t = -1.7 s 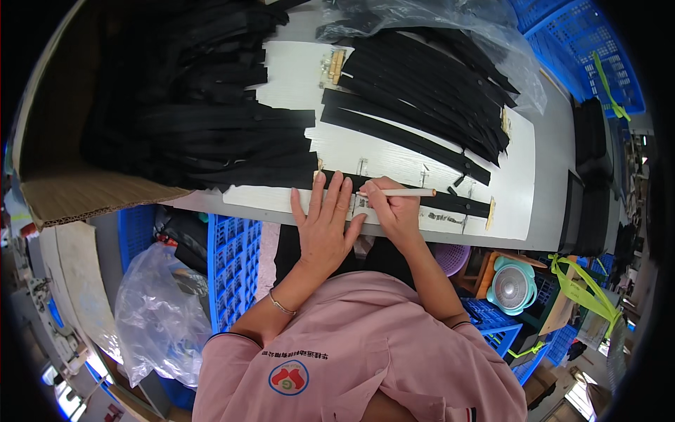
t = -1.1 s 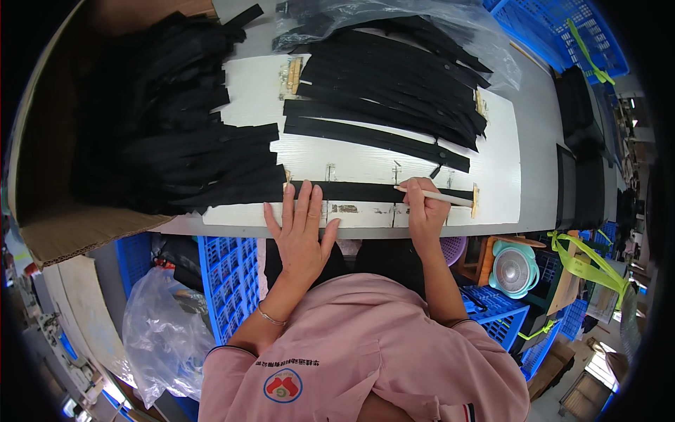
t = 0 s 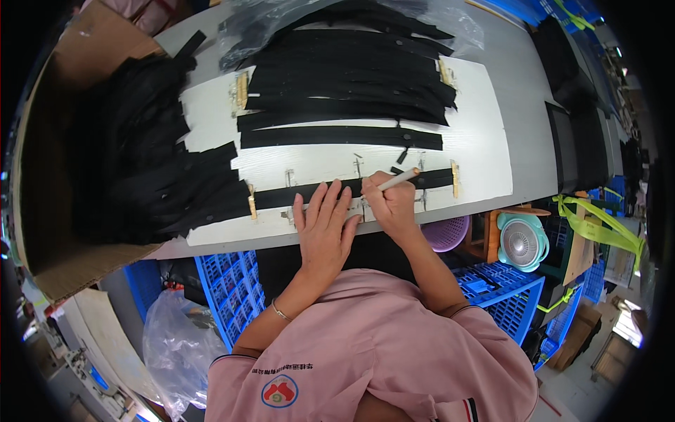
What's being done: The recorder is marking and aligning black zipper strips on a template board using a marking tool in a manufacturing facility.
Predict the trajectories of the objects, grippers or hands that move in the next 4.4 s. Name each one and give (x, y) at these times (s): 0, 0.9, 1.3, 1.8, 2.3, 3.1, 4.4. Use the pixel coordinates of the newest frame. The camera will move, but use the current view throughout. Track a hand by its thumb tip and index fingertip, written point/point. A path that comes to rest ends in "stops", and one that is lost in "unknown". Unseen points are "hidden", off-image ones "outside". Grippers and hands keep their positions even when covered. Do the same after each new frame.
white marking pencil: (390, 183) (456, 176) (447, 178) (449, 182) (465, 184) (462, 177) (466, 195)
black zipper strip: (356, 188) (353, 189) (354, 189) (353, 190) (354, 186) (349, 147) (349, 147)
left hand: (355, 219)/(347, 191) (407, 194)/(410, 179) (407, 193)/(408, 179) (407, 192)/(409, 180) (394, 211)/(395, 184) (225, 220)/(221, 200) (380, 202)/(374, 193)
right hand: (366, 180)/(370, 193) (434, 165)/(423, 172) (428, 167)/(422, 173) (429, 175)/(424, 185) (442, 176)/(432, 186) (444, 164)/(432, 170) (449, 168)/(436, 159)

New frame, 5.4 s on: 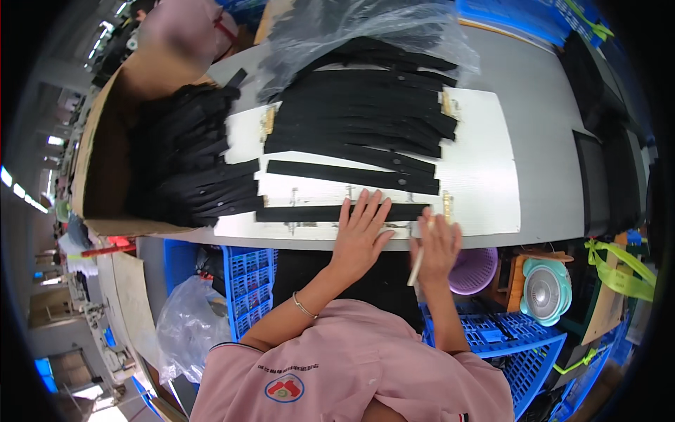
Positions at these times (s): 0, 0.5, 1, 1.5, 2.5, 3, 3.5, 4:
white marking pencil: (420, 255) (441, 250) (448, 250) (346, 221) (332, 213) (376, 210) (392, 209) (393, 212)
black zipper strip: (344, 213) (357, 209) (359, 211) (348, 211) (346, 210) (348, 212) stops
left hand: (388, 233)/(387, 202) (310, 236)/(289, 207) (312, 239)/(297, 210) (313, 238)/(297, 210) (312, 237)/(297, 210) (310, 238)/(295, 211) (315, 239)/(298, 210) (346, 221)/(344, 214)
right hand: (411, 237)/(421, 220) (434, 234)/(443, 219) (445, 233)/(450, 217) (327, 211)/(325, 204) (307, 211)/(310, 216) (352, 203)/(346, 210) (369, 198)/(366, 204) (367, 201)/(366, 208)

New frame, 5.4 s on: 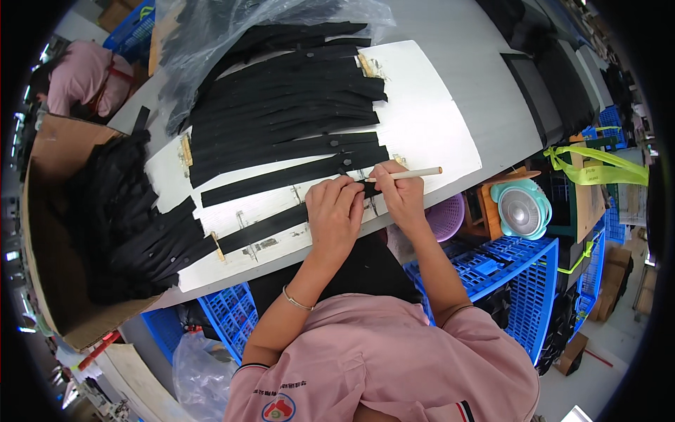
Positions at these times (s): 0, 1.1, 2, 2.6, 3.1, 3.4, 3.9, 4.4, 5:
white marking pencil: (404, 175) (405, 179) (407, 182) (418, 168) (422, 164) (422, 167) (409, 193) (402, 219) (414, 215)
black zipper strip: hidden hidden hidden hidden hidden hidden (254, 237) (305, 207) (308, 209)
left hand: (360, 197)/(360, 188) (356, 188)/(344, 157) (302, 248)/(274, 223) outside (251, 295)/(240, 285) (202, 254)/(193, 243) (299, 222)/(301, 206) (314, 238)/(303, 209) (275, 258)/(246, 235)
right hand: (379, 168)/(374, 176) (378, 178)/(379, 192) (380, 177)/(377, 187) (391, 163)/(383, 172) (398, 157)/(391, 166) (397, 159)/(389, 168) (379, 175)/(372, 166) (392, 200)/(393, 177) (409, 191)/(405, 173)

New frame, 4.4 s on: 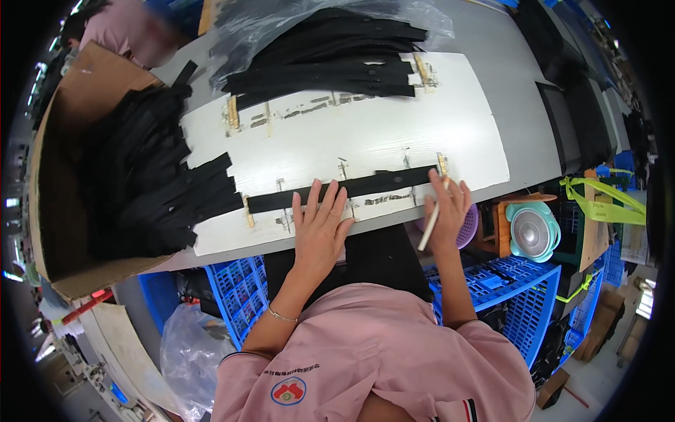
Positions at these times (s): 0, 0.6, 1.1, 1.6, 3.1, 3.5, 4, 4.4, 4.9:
white marking pencil: (433, 216) (444, 215) (357, 197) (330, 192) (389, 180) (386, 181) (443, 174) (447, 165) (437, 170)
black zipper strip: (344, 188) (343, 192) (332, 194) (328, 195) (338, 194) (343, 193) (345, 192) (343, 194) (349, 191)
left hand: (348, 220)/(344, 190) (303, 234)/(279, 205) (309, 232)/(282, 205) (311, 232)/(284, 205) (358, 232)/(339, 197) (354, 227)/(340, 196) (350, 227)/(338, 197) (383, 207)/(378, 185) (401, 188)/(402, 177)
right hand: (425, 197)/(433, 174) (442, 192)/(442, 173) (326, 190)/(320, 186) (301, 192)/(301, 191) (361, 176)/(358, 182) (359, 182)/(361, 191) (411, 172)/(404, 185) (424, 158)/(417, 167) (416, 161)/(414, 171)

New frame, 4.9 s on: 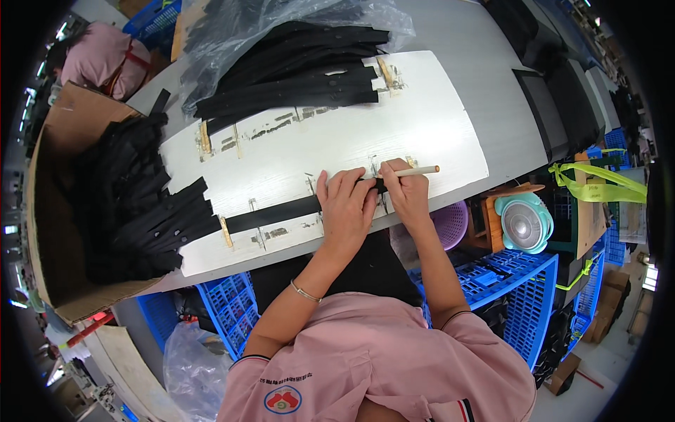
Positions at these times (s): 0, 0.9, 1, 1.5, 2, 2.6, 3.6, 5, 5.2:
white marking pencil: (407, 172) (433, 165) (431, 162) (424, 154) (420, 149) (384, 205) (423, 204) (296, 203) (293, 204)
black zipper strip: (316, 204) (314, 174) (309, 149) (302, 153) stops
black zipper strip: hidden hidden hidden hidden (164, 219) (269, 200) (321, 198) (309, 206) (309, 205)
left hand: (371, 194)/(370, 183) (363, 183)/(357, 158) (358, 164)/(351, 138) (218, 214)/(205, 199) (203, 199)/(197, 196) (346, 180)/(345, 171) (284, 239)/(262, 219) stops
right hand: (383, 166)/(383, 176) (410, 159)/(404, 171) (409, 156)/(404, 169) (406, 149)/(401, 164) (402, 144)/(398, 159) (368, 183)/(366, 164) (407, 190)/(414, 166) (269, 206)/(271, 205) (270, 211)/(272, 214)

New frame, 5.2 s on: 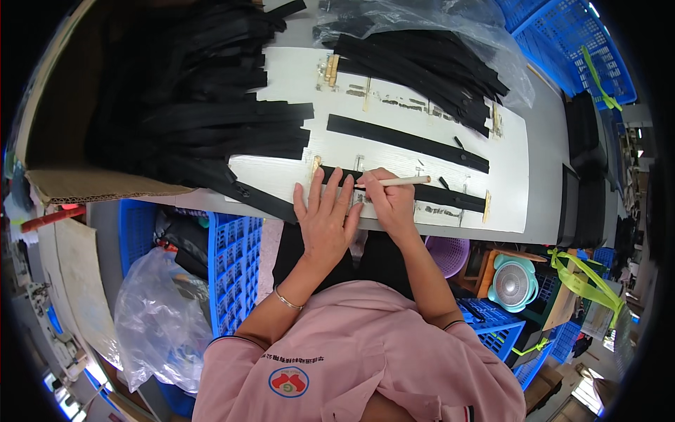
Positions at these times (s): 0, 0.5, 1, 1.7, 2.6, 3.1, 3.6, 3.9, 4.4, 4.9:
white marking pencil: (393, 181) (419, 191) (450, 193) (441, 191) (486, 201) (484, 204) (477, 200) (497, 210) (494, 203) (491, 199)
black zipper strip: (405, 190) (403, 189) (408, 190) (407, 190) (410, 191) (409, 191) (406, 190) (410, 175) (414, 152) (414, 152)
black zipper strip: (236, 190) (236, 190) (236, 190) (236, 190) (236, 190) (236, 190) (236, 190) (236, 190) (236, 190) (259, 190)
left hand: (356, 206)/(348, 180) (353, 206)/(347, 181) (382, 212)/(382, 184) (402, 209)/(405, 193) (439, 209)/(446, 198) (448, 203)/(452, 196) (443, 206)/(449, 194) (438, 208)/(443, 182) (334, 218)/(354, 190) (322, 181)/(327, 169)
right hand: (367, 177)/(363, 180) (390, 184)/(383, 189) (430, 180)/(421, 185) (421, 183)/(417, 194) (474, 189)/(462, 191) (470, 189)/(461, 195) (466, 194)/(458, 202) (483, 197)/(470, 203) (484, 190)/(471, 197) (484, 186)/(471, 185)

